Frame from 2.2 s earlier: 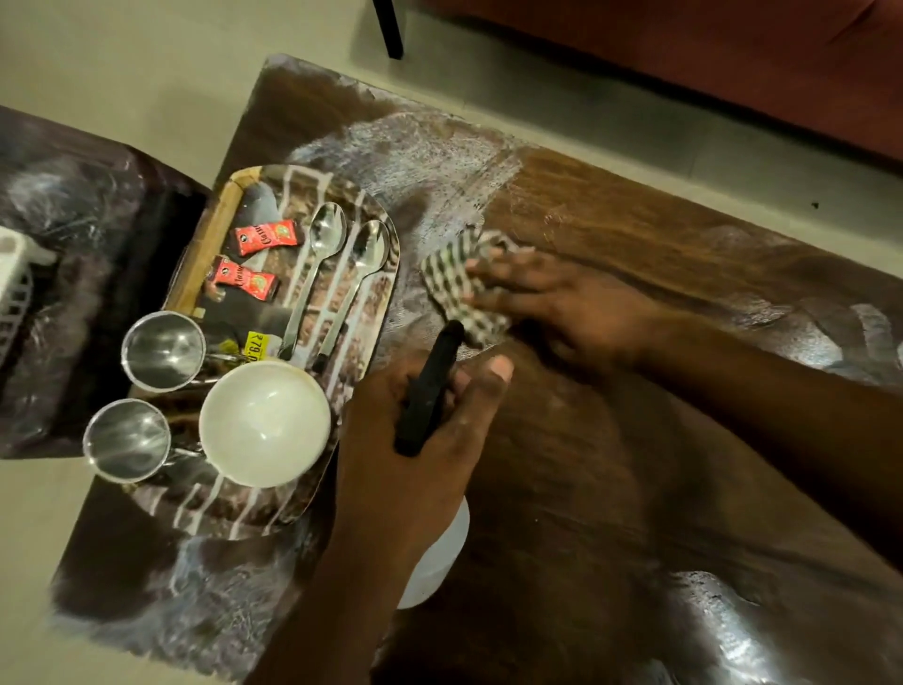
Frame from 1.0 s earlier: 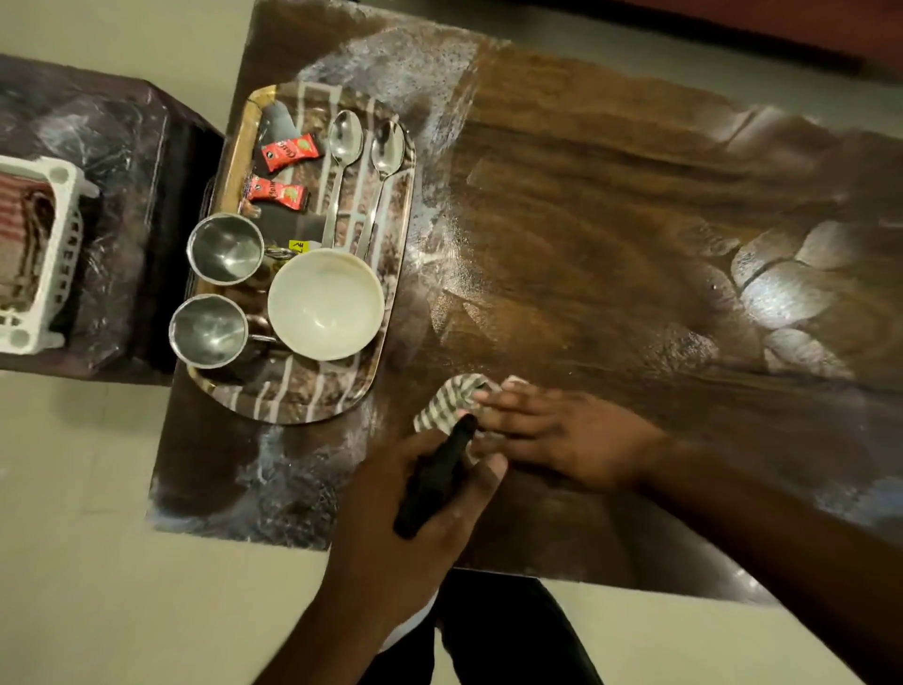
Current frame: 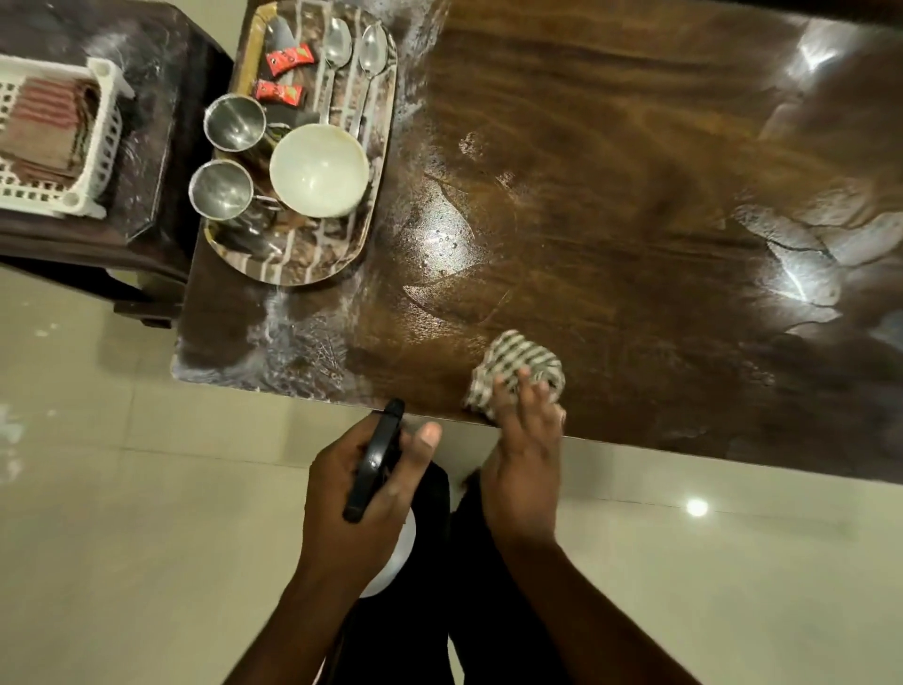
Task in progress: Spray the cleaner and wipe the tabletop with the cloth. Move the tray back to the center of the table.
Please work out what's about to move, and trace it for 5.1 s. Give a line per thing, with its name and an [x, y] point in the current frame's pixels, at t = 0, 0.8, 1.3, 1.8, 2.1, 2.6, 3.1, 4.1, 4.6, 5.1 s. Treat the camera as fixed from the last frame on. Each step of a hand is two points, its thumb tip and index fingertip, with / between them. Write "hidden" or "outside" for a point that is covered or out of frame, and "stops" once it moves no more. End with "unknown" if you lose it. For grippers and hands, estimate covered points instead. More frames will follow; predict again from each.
white spray bottle with black trigger: [378, 530] [250, 372] [259, 369] stops
green and white checkered cloth: [515, 374] [476, 158] [401, 344] [420, 351] stops
patterned tray with cups, bowl, spoons and candies: [301, 138] [301, 138] [301, 138] [301, 138] [301, 138] [302, 131] outside hidden outside outside
left hand: [436, 426]/[419, 466] [229, 303]/[261, 296] unknown
right hand: [511, 447]/[503, 376] [478, 215]/[463, 153] [432, 385]/[383, 350] [386, 53]/[386, 45] outside outside/[347, 1] outside unknown

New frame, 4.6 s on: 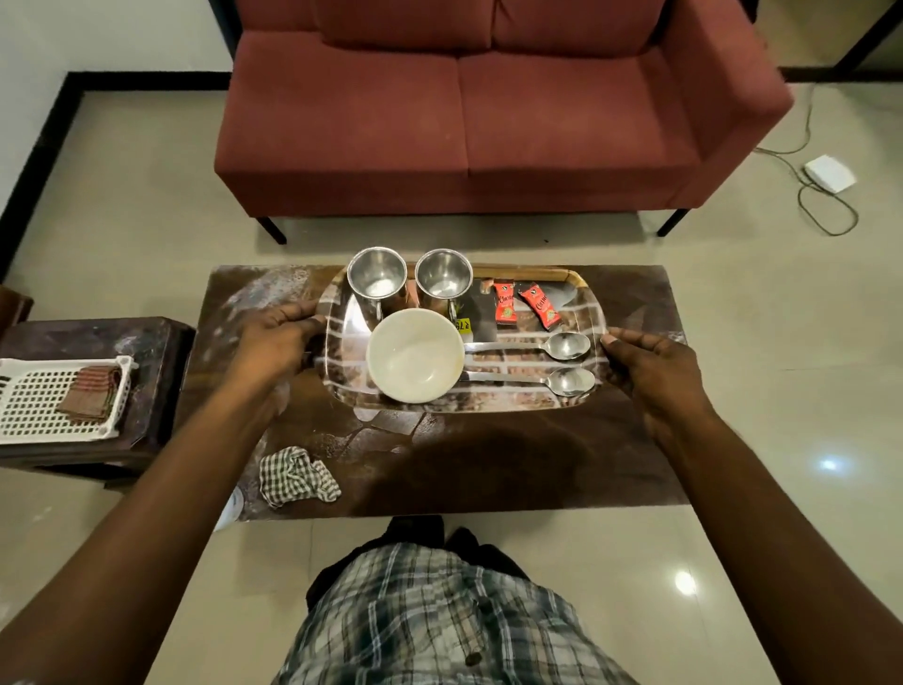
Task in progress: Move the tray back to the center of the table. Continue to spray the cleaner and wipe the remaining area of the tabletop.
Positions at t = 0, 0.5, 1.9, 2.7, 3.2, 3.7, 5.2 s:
white spray bottle with black trigger: [229, 508] [229, 508] [229, 508] [229, 508] [229, 508] [209, 512] [262, 382]
green and white checkered cloth: [295, 477] [295, 477] [295, 477] [295, 477] [295, 477] [290, 474] [330, 274]
patterned tray with cups, bowl, spoons and candies: [461, 338] [462, 350] [469, 367] [481, 354] stops
left hand: [320, 322]/[339, 311] [361, 335]/[371, 325] [390, 354]/[395, 347] [296, 404]/[299, 392] [40, 592]/[38, 559] [198, 509]/[165, 465] [254, 333]/[253, 328]
right hand: [606, 341]/[601, 335] [570, 354]/[568, 353] [543, 364]/[544, 362] [405, 405]/[398, 398] [261, 514]/[254, 496] [272, 511]/[262, 470] [300, 284]/[312, 267]

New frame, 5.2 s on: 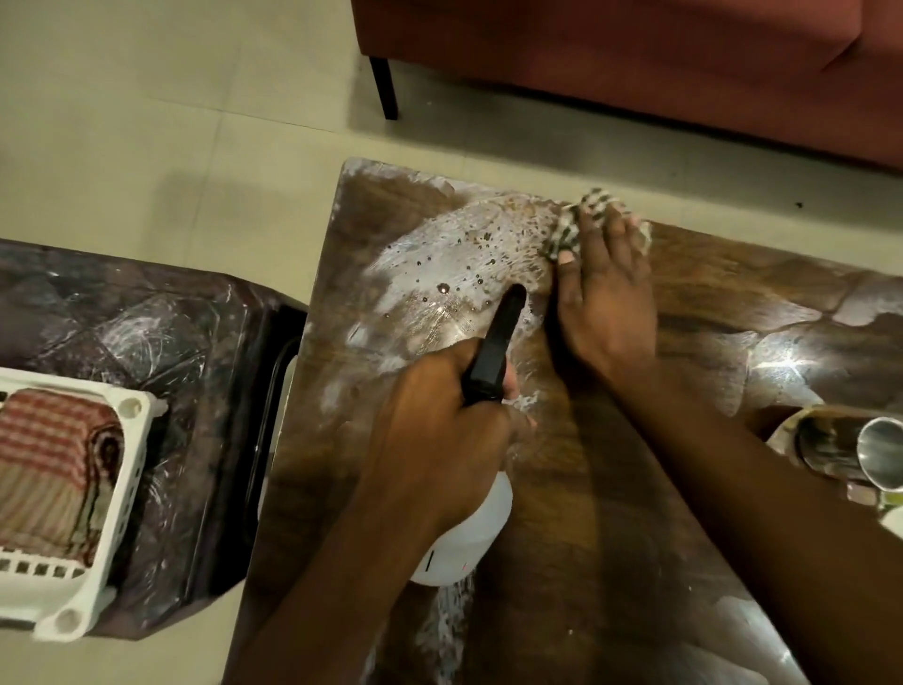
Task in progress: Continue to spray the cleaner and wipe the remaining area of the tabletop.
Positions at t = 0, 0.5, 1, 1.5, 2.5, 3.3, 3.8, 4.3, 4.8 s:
white spray bottle with black trigger: [460, 487] [424, 474] [389, 491] [356, 508] outside outside outside outside outside
green and white checkered cloth: [595, 229] [535, 208] [432, 204] [339, 216] [448, 454] [383, 500] [313, 543] [329, 495] [407, 624]
left hand: [522, 419]/[513, 399] [468, 399]/[462, 386] [411, 410]/[415, 378] [376, 434]/[379, 392] [429, 678]/[456, 622] outside outside outside outside
right hand: [568, 253]/[587, 211] [488, 248]/[498, 196] [402, 246]/[403, 191] [329, 272]/[302, 221] [482, 553]/[445, 505] [414, 536]/[365, 493] [364, 594]/[303, 585] [365, 583]/[315, 540] outside

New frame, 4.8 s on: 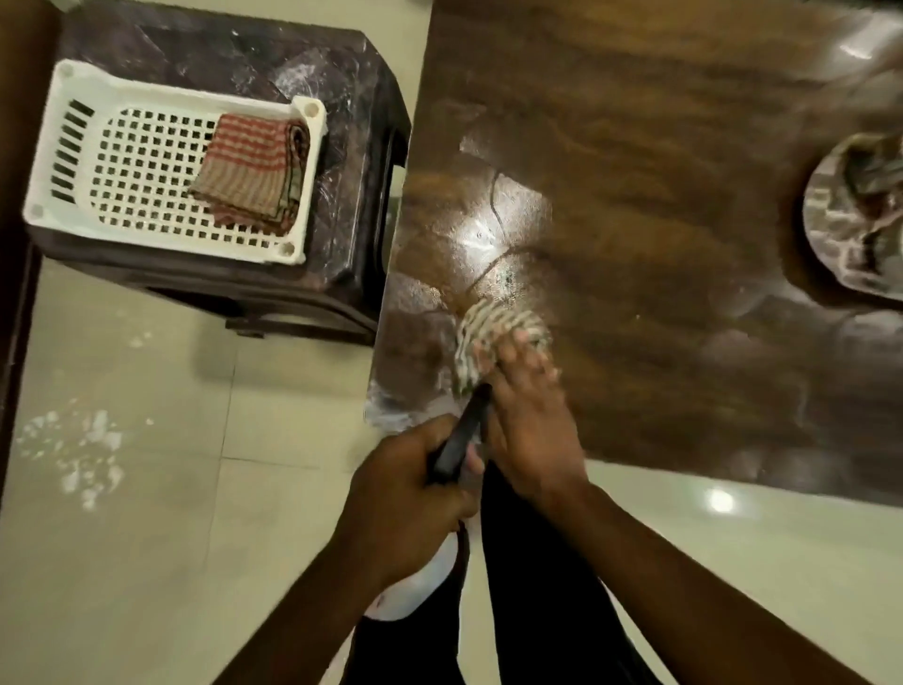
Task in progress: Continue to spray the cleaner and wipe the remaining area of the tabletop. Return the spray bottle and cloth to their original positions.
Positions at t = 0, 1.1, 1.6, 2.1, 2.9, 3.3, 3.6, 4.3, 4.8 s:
white spray bottle with black trigger: [420, 544] [356, 623] [370, 620] [364, 635] [343, 654] outside hidden hidden outside
green and white checkered cloth: [499, 343] [496, 282] [459, 332] [502, 427] [422, 393] [556, 575] outside outside outside
left hand: [466, 503]/[474, 471] [398, 584]/[404, 527] [411, 567]/[411, 507] [412, 561]/[395, 508] [375, 603]/[347, 539] outside unknown
right hand: [486, 398]/[481, 346] [460, 329]/[461, 275] [459, 363]/[446, 317] [536, 462]/[502, 423] [442, 419]/[421, 392] [577, 534]/[521, 501] outside outside [78, 5]/outside

